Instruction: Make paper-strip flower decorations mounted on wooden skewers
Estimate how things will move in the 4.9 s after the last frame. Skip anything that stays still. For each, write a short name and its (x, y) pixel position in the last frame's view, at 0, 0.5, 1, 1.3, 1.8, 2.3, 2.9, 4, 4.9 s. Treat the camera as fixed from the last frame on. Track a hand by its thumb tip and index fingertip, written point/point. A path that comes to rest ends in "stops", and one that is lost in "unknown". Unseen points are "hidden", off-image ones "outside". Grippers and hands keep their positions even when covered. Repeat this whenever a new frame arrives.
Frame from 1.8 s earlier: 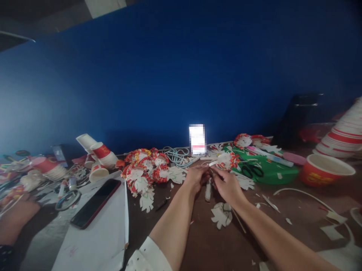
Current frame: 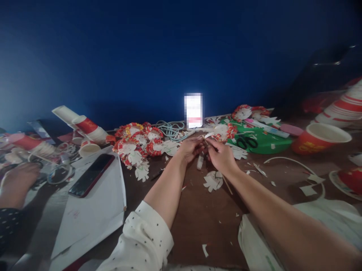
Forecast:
red and white paper-strip flower: (223, 132) (224, 134) (224, 135) (225, 135) (224, 136) (222, 133) (223, 130) (219, 131) (216, 128)

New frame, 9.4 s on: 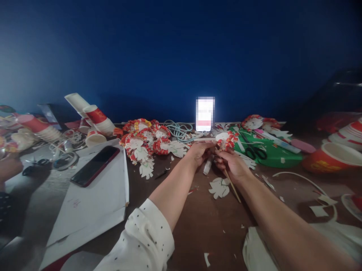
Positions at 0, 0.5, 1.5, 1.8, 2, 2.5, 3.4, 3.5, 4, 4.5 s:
red and white paper-strip flower: (226, 141) (226, 140) (219, 138) (224, 142) (229, 144) (233, 149) (228, 145) stops
left hand: (219, 142)/(214, 143) (221, 140)/(216, 144) (202, 138)/(201, 137) (208, 140)/(207, 139) (213, 141)/(212, 142) (215, 143)/(213, 144) (216, 140)/(212, 143) (216, 140)/(213, 143) (214, 141)/(214, 142) (216, 140)/(215, 142)
right hand: (214, 151)/(217, 149) (215, 150)/(217, 147) (214, 152)/(212, 150) (216, 148)/(214, 146) (214, 148)/(214, 144) stops

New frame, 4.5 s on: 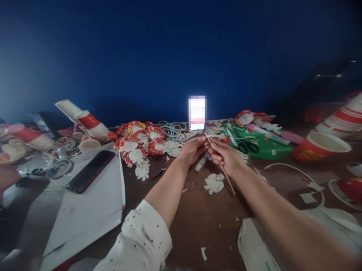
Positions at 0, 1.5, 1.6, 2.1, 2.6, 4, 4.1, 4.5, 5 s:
wooden skewer: (220, 163) (221, 167) (220, 167) (220, 168) (220, 170) stops
red and white paper-strip flower: (220, 140) (228, 143) (228, 144) (226, 142) (225, 140) (223, 146) (222, 145) (217, 144) (219, 141)
right hand: (209, 144)/(207, 139) (211, 148)/(206, 142) (212, 149)/(207, 142) (211, 150)/(205, 144) (212, 151)/(206, 145) (209, 151)/(206, 143) (209, 150)/(207, 142) (207, 148)/(205, 142) (206, 147)/(205, 142)

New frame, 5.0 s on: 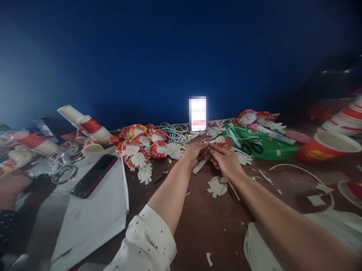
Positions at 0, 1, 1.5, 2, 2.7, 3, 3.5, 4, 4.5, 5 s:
red and white paper-strip flower: (222, 142) (226, 140) (226, 140) (227, 140) (226, 138) (227, 136) (223, 137) (226, 137) (224, 137) (223, 137)

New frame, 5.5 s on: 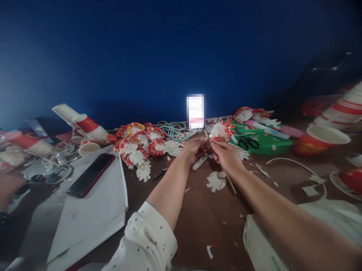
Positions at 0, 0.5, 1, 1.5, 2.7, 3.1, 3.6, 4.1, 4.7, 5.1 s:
red and white paper-strip flower: (221, 131) (217, 132) (215, 131) (213, 131) (211, 135) (216, 135) (214, 136) (213, 137) (210, 133) (209, 132)
left hand: (211, 137)/(209, 140) (209, 139)/(207, 141) (209, 138)/(206, 140) (208, 138)/(205, 140) (210, 139)/(210, 138) (208, 138)/(208, 139) (209, 138)/(205, 140) (209, 137)/(204, 140) (204, 135)/(201, 137) (202, 136)/(200, 137)
right hand: (209, 141)/(206, 140) (210, 146)/(206, 147) (207, 145)/(204, 146) (207, 145)/(206, 148) (209, 144)/(209, 146) (207, 145)/(211, 146) (206, 148)/(208, 146) (206, 148)/(208, 146) (207, 148)/(207, 144) (206, 149)/(205, 144)

